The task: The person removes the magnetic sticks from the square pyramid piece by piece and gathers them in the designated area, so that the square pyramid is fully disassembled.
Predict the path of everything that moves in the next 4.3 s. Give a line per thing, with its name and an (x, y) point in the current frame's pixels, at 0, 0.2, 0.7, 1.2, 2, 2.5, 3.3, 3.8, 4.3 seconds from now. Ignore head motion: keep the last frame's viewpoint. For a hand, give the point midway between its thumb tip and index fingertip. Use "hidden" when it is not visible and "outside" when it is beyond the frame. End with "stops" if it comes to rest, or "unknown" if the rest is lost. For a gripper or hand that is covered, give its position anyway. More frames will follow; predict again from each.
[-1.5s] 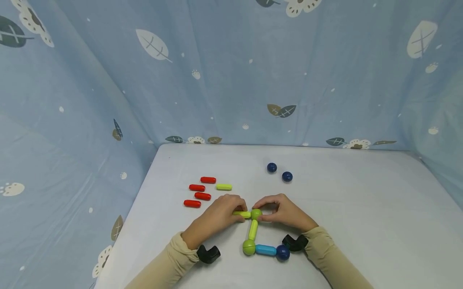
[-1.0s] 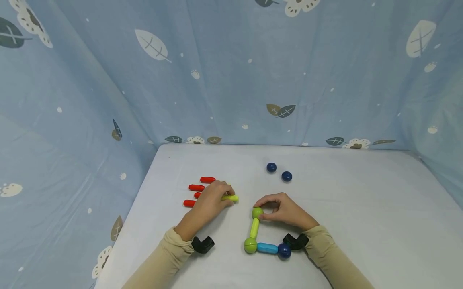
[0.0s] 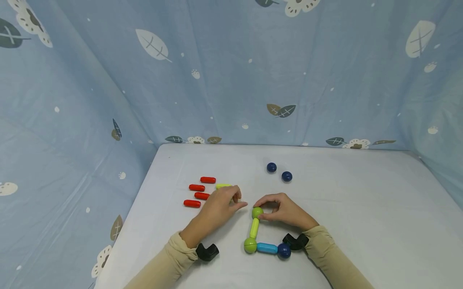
green magnetic ball: (258, 213) (258, 212) (258, 213) (258, 213) (274, 191) (299, 172) (296, 172) stops
lime green magnetic stick: (255, 228) (254, 229) (254, 229) (254, 228) (252, 229) (252, 228) (252, 227) (258, 221) (253, 207)
green magnetic ball: (250, 246) (250, 246) (250, 246) (248, 244) (246, 245) (246, 245) (246, 245) (248, 232) (263, 208)
light blue magnetic stick: (267, 249) (267, 249) (267, 249) (264, 248) (262, 249) (262, 249) (262, 249) (259, 244) (265, 223)
dark blue magnetic ball: (284, 251) (284, 251) (284, 251) (281, 252) (279, 252) (279, 252) (279, 252) (271, 258) (268, 240)
left hand: (243, 207) (254, 225) (255, 233) (254, 232) (251, 232) (252, 231) (251, 231) (260, 225) (252, 213)
right hand: (255, 214) (256, 214) (255, 215) (256, 215) (273, 192) (299, 171) (297, 171) (303, 168) (282, 178)

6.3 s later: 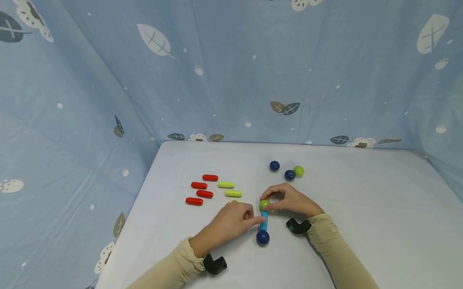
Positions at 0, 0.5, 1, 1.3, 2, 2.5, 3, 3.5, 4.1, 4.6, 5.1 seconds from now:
green magnetic ball: (265, 206) (263, 208) (268, 200) (290, 187) (300, 184) (299, 184) (300, 184) (300, 184) hidden hidden hidden
light blue magnetic stick: (264, 221) (262, 224) (258, 228) (258, 226) (258, 226) (257, 224) (259, 213) (258, 214) (255, 212) (248, 189) (248, 185)
dark blue magnetic ball: (263, 238) (260, 241) (255, 245) (255, 244) (254, 243) (253, 240) (272, 211) (272, 212) (283, 194) (285, 190) (286, 187)
left hand: (257, 224) (262, 227) (259, 232) (259, 229) (258, 227) (258, 224) (257, 215) (259, 219) (254, 216) (247, 193) (246, 187)
right hand: (262, 206) (261, 209) (266, 201) (289, 187) (301, 183) (300, 179) (276, 196) (265, 218) (278, 198) (280, 194) (281, 192)

